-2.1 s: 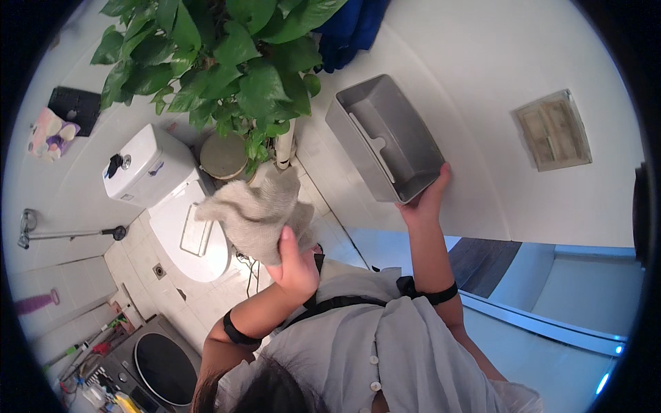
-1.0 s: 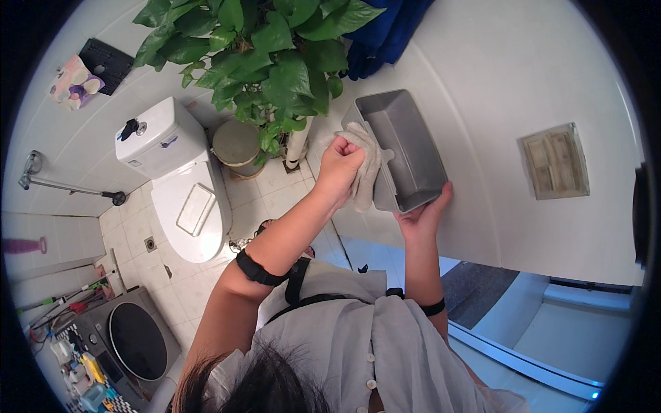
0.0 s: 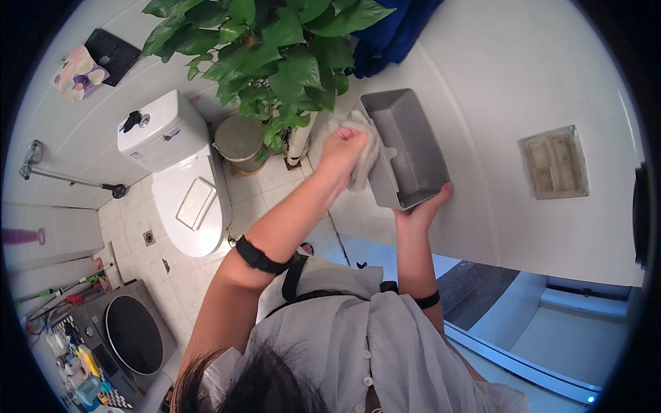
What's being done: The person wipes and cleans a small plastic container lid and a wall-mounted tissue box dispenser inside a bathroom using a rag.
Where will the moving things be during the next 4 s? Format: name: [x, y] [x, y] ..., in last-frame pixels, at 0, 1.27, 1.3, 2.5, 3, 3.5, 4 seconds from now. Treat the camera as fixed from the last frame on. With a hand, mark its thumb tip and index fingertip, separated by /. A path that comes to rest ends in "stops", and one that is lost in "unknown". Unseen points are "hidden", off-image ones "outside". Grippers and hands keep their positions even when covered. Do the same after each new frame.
beige cleaning rag: [365, 153] [377, 203] [379, 205] [371, 217] stops
left hand: [366, 133]/[363, 135] [382, 199]/[384, 193] [383, 204]/[385, 198] [378, 186]/[398, 180] [377, 185]/[382, 186] stops
right hand: [450, 183]/[427, 160] [447, 185]/[423, 165] [448, 185]/[423, 165] [380, 209]/[370, 217] [381, 208]/[369, 215] [378, 206]/[366, 209] [384, 206]/[370, 211]

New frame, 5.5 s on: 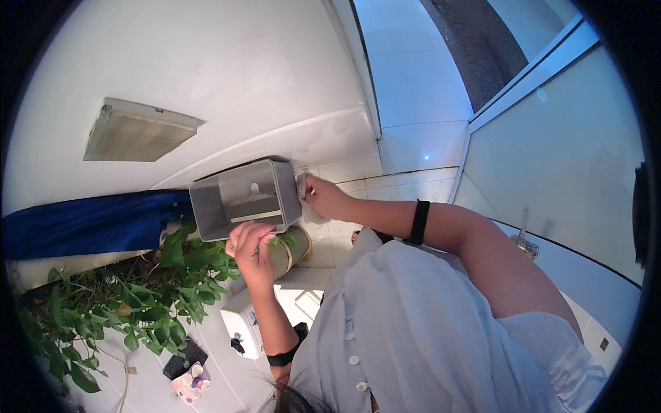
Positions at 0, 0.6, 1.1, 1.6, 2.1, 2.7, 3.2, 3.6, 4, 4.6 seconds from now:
beige cleaning rag: [307, 200] [300, 192] [297, 177] [296, 243] [311, 240] [180, 231] [240, 178] [228, 179] [253, 169] [243, 175]
left hand: [274, 232]/[272, 229] [272, 233]/[270, 229] [273, 233]/[270, 230] [273, 233]/[271, 230] [261, 239]/[249, 229] [252, 253]/[246, 244] [221, 220]/[201, 207] [220, 223]/[202, 205] [222, 223]/[207, 206] [219, 224]/[202, 206]
right hand: [302, 198]/[303, 194] [301, 193]/[300, 186] [293, 192]/[294, 186] [299, 202]/[293, 203] [306, 222]/[296, 229] [187, 220]/[171, 216] [256, 195]/[245, 181] [237, 196]/[233, 186] [263, 188]/[266, 179] [263, 194]/[257, 189]

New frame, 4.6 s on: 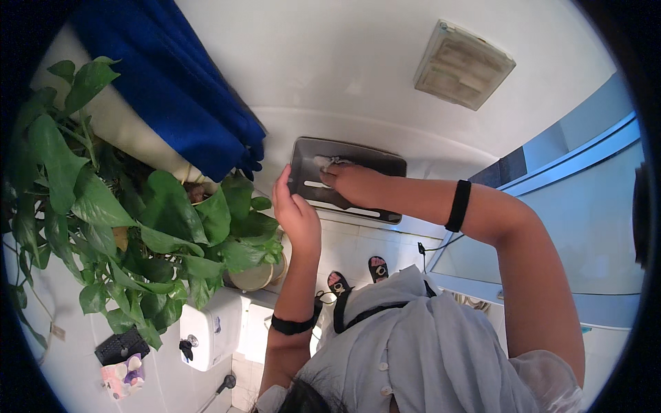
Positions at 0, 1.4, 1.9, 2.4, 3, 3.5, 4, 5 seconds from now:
beige cleaning rag: [326, 163] [379, 208] [335, 165] [311, 168] [311, 169] [361, 204] [321, 165] [380, 176]
right hand: [341, 190]/[331, 183] [365, 209]/[367, 210] [326, 203]/[324, 206] [318, 196]/[311, 190] [316, 192]/[309, 185] [354, 198]/[352, 197] [332, 190]/[330, 183] [388, 174]/[381, 168]

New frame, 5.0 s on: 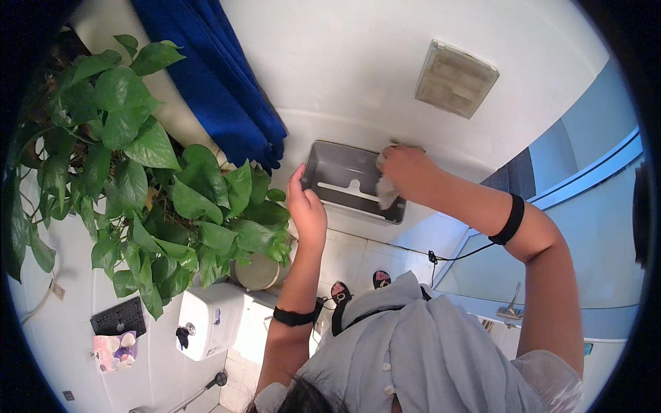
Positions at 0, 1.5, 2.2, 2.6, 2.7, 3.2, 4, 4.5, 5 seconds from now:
beige cleaning rag: [387, 181] [334, 282] [349, 285] [367, 288] [374, 288] [436, 256] [426, 235] stops
white rectangular plastic lid: hidden [286, 332] [294, 333] [311, 340] [317, 336] [359, 272] [367, 178] stops
left hand: [305, 191]/[302, 166] [308, 334]/[302, 335] [292, 341]/[292, 341] [289, 353]/[292, 351] [289, 346]/[293, 344] [328, 252]/[334, 239] [307, 178]/[304, 161] stops
right hand: [395, 179]/[389, 173] [344, 289]/[333, 279] [357, 292]/[347, 279] [363, 292]/[357, 280] [364, 294]/[350, 273] [419, 253]/[423, 241] [416, 194]/[426, 207] [413, 195]/[426, 206] [410, 196]/[423, 209]

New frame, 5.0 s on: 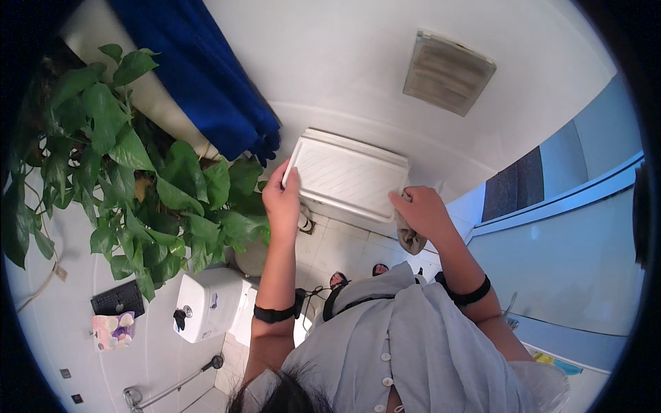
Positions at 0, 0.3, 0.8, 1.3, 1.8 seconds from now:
beige cleaning rag: [410, 234] [414, 228] [417, 248] [464, 365] outside
left hand: [294, 170]/[290, 160] [295, 164]/[294, 147] [310, 170]/[309, 148] [410, 260]/[428, 258] [487, 337]/[500, 328]
right hand: [394, 195]/[410, 209] [399, 185]/[412, 205] [426, 209]/[424, 228] [487, 345]/[481, 353] [472, 407]/[464, 409]

